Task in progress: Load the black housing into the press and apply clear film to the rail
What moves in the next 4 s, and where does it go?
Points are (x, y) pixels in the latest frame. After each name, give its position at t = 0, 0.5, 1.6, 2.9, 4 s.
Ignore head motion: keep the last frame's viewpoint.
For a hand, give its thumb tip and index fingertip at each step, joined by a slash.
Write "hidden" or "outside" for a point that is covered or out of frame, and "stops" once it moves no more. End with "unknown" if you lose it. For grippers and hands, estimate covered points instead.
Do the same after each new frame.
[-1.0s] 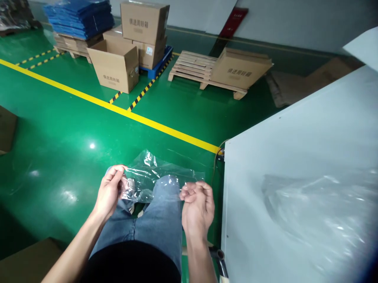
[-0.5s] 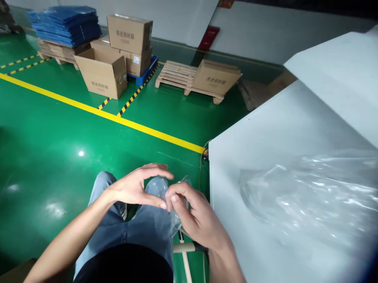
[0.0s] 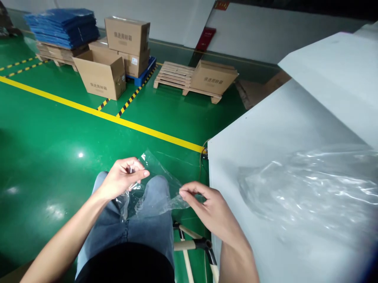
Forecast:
clear plastic film sheet: (154, 189) (157, 188) hidden outside outside
left hand: (152, 171)/(140, 176) (151, 169)/(150, 171) outside outside outside

